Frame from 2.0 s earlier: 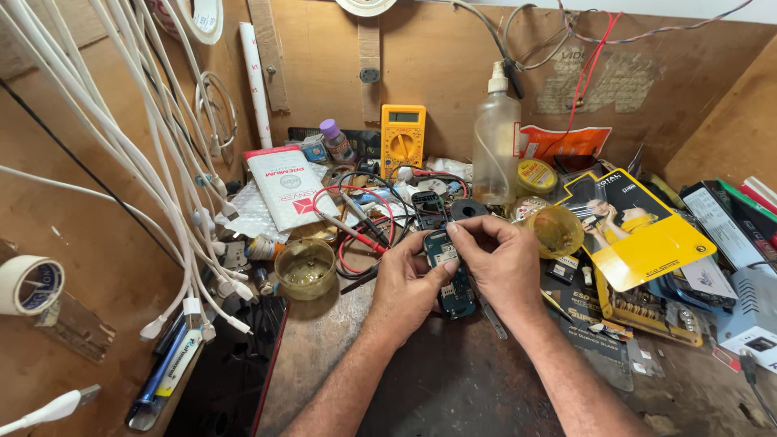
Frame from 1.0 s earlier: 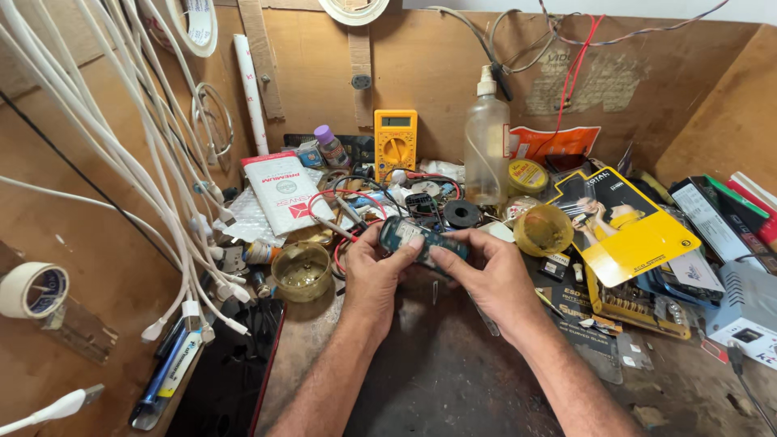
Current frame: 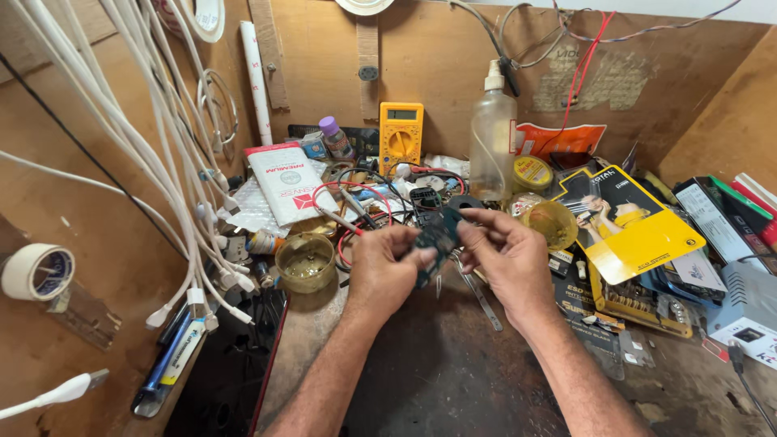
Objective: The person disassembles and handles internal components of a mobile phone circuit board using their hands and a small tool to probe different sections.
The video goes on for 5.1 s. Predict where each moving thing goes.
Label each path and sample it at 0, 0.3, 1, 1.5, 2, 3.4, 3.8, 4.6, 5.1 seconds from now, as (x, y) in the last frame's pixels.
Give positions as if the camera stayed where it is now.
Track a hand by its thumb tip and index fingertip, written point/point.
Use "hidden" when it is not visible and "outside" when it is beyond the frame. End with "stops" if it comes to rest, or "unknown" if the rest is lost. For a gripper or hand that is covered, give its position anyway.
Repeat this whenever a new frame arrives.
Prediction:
blue-green phone circuit board: (435, 243) (396, 223) (406, 228) (423, 244) (441, 260) (435, 271) (435, 271) (435, 271) (417, 256)
yellow and black packaging card: (625, 223) (625, 223) (625, 223) (625, 223) (625, 223) (625, 223) (625, 223) (615, 236) (609, 232)
small metal pin: (438, 285) (438, 285) (451, 257) (460, 237) (477, 237) hidden hidden hidden hidden
left hand: (432, 250)/(430, 238) (399, 225)/(395, 220) (411, 231)/(397, 224) (429, 243)/(397, 208) (444, 257)/(425, 222) (576, 276)/(604, 227) (577, 273)/(587, 233) (415, 253)/(391, 241) (432, 254)/(411, 243)
right hand: (464, 232)/(461, 218) (434, 277)/(462, 273) (432, 283)/(445, 282) (463, 240)/(469, 241) (477, 239)/(476, 234) (590, 256)/(593, 245) (646, 281)/(652, 277) (608, 263)/(623, 251) (511, 272)/(516, 268)

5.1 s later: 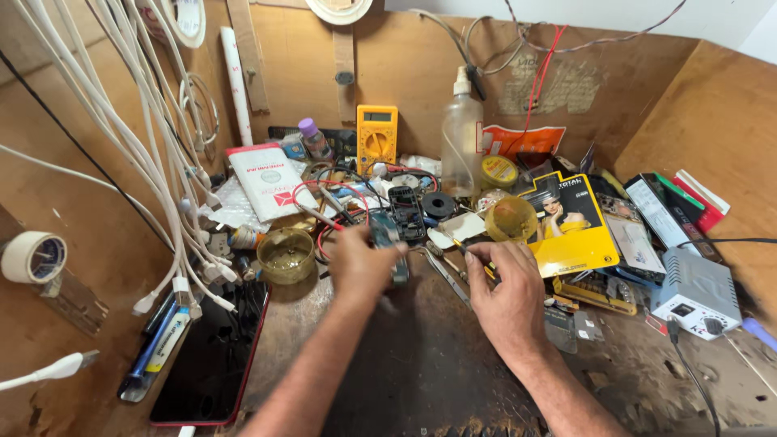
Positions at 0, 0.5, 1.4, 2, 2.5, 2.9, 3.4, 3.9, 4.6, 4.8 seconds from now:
blue-green phone circuit board: (388, 248) (375, 237) (365, 232) (362, 238) (368, 235) (375, 236) (378, 241) hidden hidden hidden
black phone housing: (407, 214) (407, 214) (423, 192) (403, 211) (432, 196) (400, 224) (387, 239) (386, 241) (393, 259) (393, 256)
left hand: (402, 245)/(383, 236) (381, 235)/(378, 227) (366, 223)/(368, 218) (373, 219)/(377, 218) (339, 203)/(377, 211) (350, 216)/(372, 206) (360, 217)/(377, 200) (361, 216)/(380, 201) (383, 225)/(385, 217) (385, 222)/(384, 216)
right hand: (472, 258)/(475, 255) (427, 232)/(439, 233) (415, 200)/(446, 165) (415, 216)/(427, 161) (430, 191)/(442, 171) (383, 227)/(397, 204) (374, 238)/(395, 212) (370, 244)/(392, 213) (393, 222)/(391, 225) (395, 220)/(395, 222)

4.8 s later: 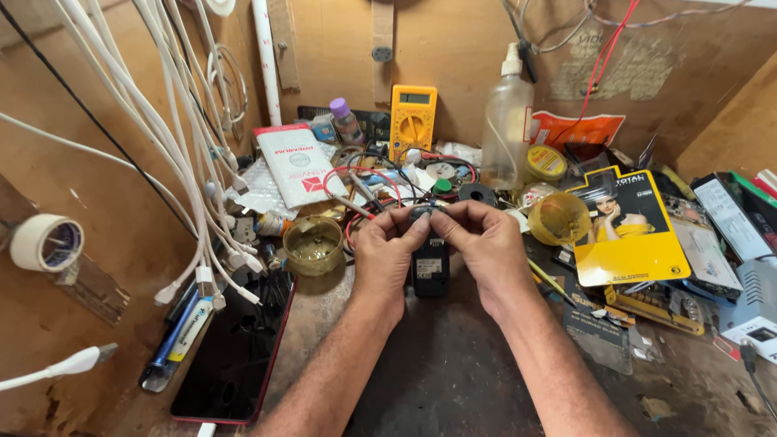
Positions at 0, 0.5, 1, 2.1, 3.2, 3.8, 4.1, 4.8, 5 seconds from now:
black phone housing: (430, 254) (457, 203) (456, 218) (455, 232) (455, 219) (460, 226) (451, 236) (413, 234) (411, 240)
left hand: (426, 218)/(424, 212) (441, 225)/(436, 199) (435, 230)/(440, 205) (445, 218)/(439, 197) (434, 224)/(442, 208) (425, 231)/(432, 212) (430, 230)/(433, 215) (402, 206)/(402, 200) (402, 210)/(405, 208)
right hand: (437, 217)/(436, 219) (498, 190)/(491, 184) (461, 227)/(461, 205) (458, 208)/(457, 200) (453, 224)/(457, 217) (458, 227)/(461, 216) (452, 230)/(460, 228) (555, 195)/(545, 192) (640, 195)/(621, 196)

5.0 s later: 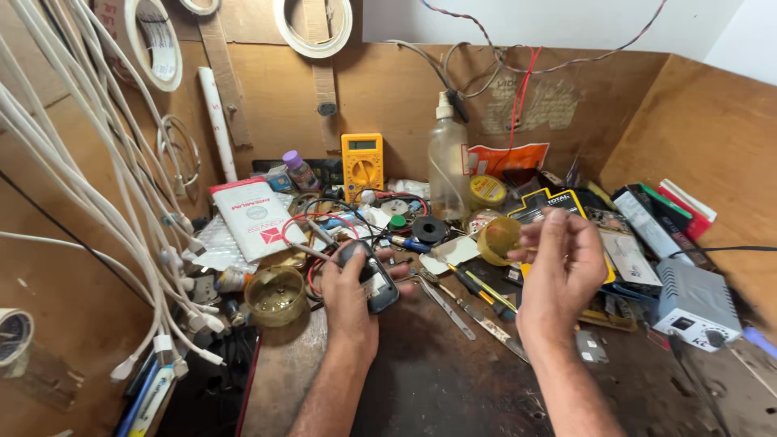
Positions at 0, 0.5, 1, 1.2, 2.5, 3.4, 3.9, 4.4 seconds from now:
black phone housing: (369, 277) (376, 283) (379, 279) (378, 276) hidden hidden hidden (388, 253)
white phone back cover: (449, 254) (439, 239) (428, 224) (424, 217) (383, 285) (408, 261) (391, 249) hidden
small blue-handled tool: (412, 244) (412, 244) (400, 224) (396, 250) hidden hidden (421, 258) (421, 258)
left hand: (357, 250)/(360, 247) (349, 244)/(375, 251) (351, 249)/(376, 238) (353, 244)/(377, 234) (363, 241)/(408, 258) (423, 275)/(410, 250) (380, 270)/(378, 236) (389, 265)/(381, 246)
right hand: (557, 215)/(544, 216) (414, 263)/(431, 257) (438, 211)/(451, 214) (452, 182)/(457, 181) (389, 335)/(388, 236) (427, 233)/(424, 223) (461, 236)/(468, 207) (580, 226)/(597, 219)

